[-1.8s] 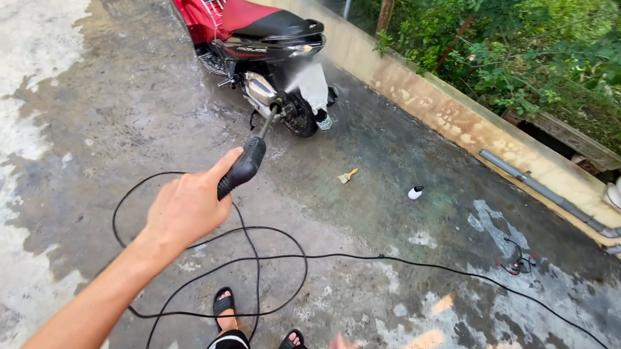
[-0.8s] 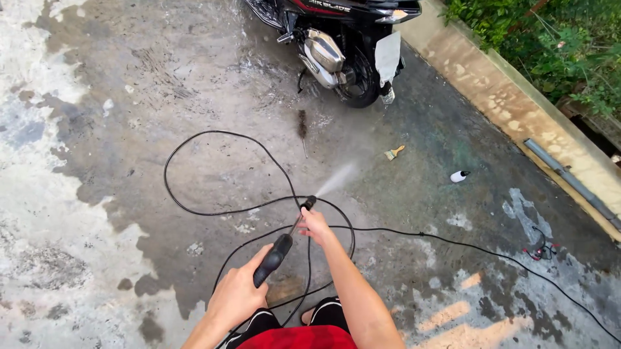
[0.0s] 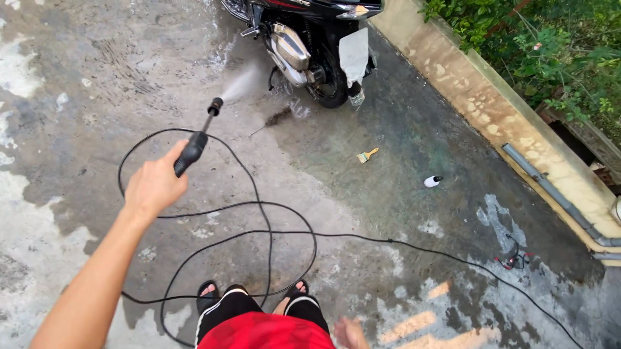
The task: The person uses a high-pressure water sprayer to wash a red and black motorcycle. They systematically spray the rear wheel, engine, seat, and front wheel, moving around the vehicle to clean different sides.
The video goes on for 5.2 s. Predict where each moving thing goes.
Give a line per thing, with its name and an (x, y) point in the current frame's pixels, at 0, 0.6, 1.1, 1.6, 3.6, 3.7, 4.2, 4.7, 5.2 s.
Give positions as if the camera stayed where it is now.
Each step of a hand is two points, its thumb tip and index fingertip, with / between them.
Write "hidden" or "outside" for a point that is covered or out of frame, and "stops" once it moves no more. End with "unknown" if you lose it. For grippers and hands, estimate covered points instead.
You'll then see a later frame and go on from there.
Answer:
black pressure washer spray gun: (195, 145) (241, 117) (165, 76) (157, 123) (169, 125) (178, 118) (257, 59) (306, 95) (325, 127)
left hand: (180, 181)/(186, 143) (221, 153)/(229, 109) (141, 105)/(145, 76) (120, 131)/(119, 100) (152, 141)/(155, 125) (151, 129)/(156, 112) (238, 77)/(254, 48) (290, 119)/(302, 87) (309, 147)/(320, 118)
right hand: (347, 310)/(341, 314) (361, 271)/(354, 272) (273, 124)/(267, 131) (235, 63)/(219, 68) (244, 75)/(233, 78) (251, 73)/(228, 79) (318, 175)/(310, 190) (374, 229)/(363, 238) (382, 215)/(372, 222)

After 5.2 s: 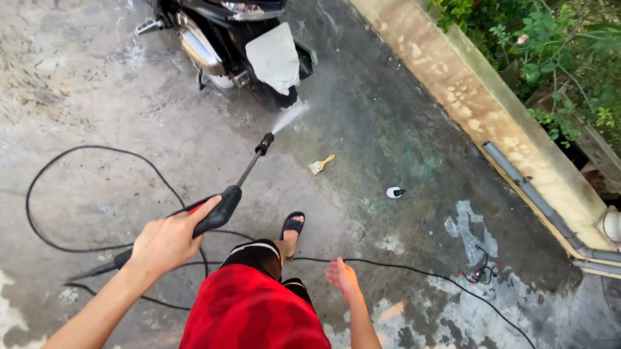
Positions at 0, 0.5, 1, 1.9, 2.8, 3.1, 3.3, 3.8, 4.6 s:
black pressure washer spray gun: (224, 205) (189, 170) (113, 140) outside (19, 2) outside outside outside outside
left hand: (197, 237)/(215, 194) (167, 209)/(177, 164) (94, 176)/(102, 132) outside outside outside outside outside outside
right hand: (340, 258)/(330, 262) (348, 271)/(338, 275) (294, 269)/(286, 277) (95, 75)/(106, 68) (69, 4)/outside outside outside outside outside

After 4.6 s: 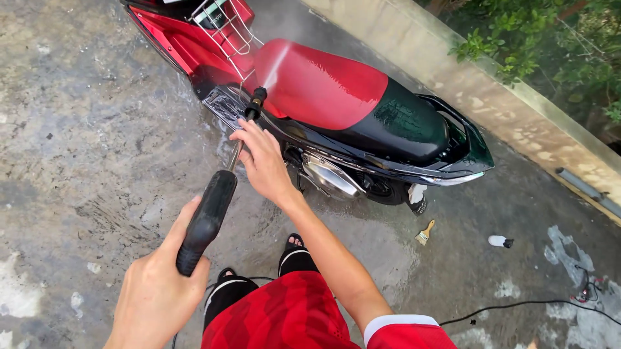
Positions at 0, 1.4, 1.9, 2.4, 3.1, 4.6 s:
black pressure washer spray gun: (219, 192) (124, 171) (82, 178) (187, 310) (228, 343) outside
left hand: (204, 257)/(192, 194) (99, 206)/(109, 162) (71, 221)/(63, 174) outside/(153, 319) outside outside
right hand: (244, 154)/(238, 138) (291, 258)/(306, 241) (231, 231)/(237, 208) (237, 246)/(235, 239) (265, 271)/(264, 264) outside/(344, 332)

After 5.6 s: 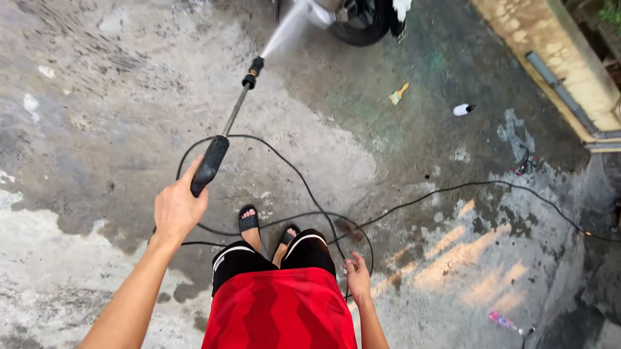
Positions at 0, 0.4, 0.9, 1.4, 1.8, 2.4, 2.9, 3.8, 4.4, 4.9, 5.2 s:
black pressure washer spray gun: (213, 155) (215, 110) (223, 42) (244, 37) (217, 27) outside outside outside outside (288, 5) (299, 13)
left hand: (205, 189)/(202, 154) (205, 138)/(200, 105) (210, 69)/(211, 40) (228, 59)/(235, 33) (205, 50)/(209, 24) (173, 22)/outside (186, 2)/outside outside (249, 12)/outside (269, 23)/outside (281, 29)/(294, 5)
right hand: (348, 262)/(352, 252) (346, 239)/(349, 230) (359, 209)/(361, 206) (343, 210)/(346, 206) (325, 227)/(331, 224) (321, 222)/(327, 219) (317, 224)/(324, 221) (312, 227)/(317, 224) (307, 239)/(313, 237) (302, 246)/(308, 244) (299, 252)/(304, 251)

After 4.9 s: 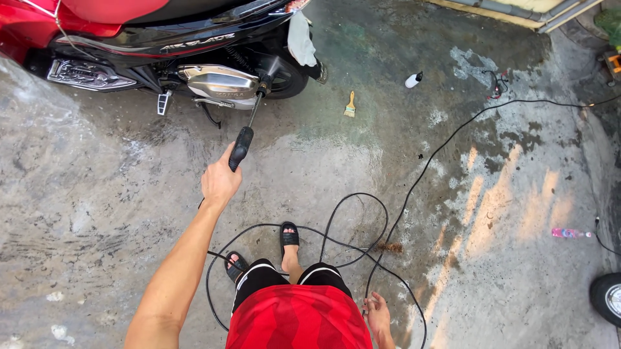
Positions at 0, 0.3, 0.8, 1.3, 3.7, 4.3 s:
black pressure washer spray gun: (242, 143) (254, 141) (267, 139) (214, 137) (314, 143) (379, 96)
left hand: (237, 169)/(233, 142) (248, 164)/(245, 138) (258, 160)/(259, 136) (213, 164)/(207, 139) (307, 159)/(307, 139) (385, 109)/(372, 99)
right hand: (369, 299)/(372, 292) (370, 305)/(372, 299) (365, 320)/(369, 314) (375, 317)/(378, 309) (427, 276)/(421, 279) (466, 72)/(462, 67)

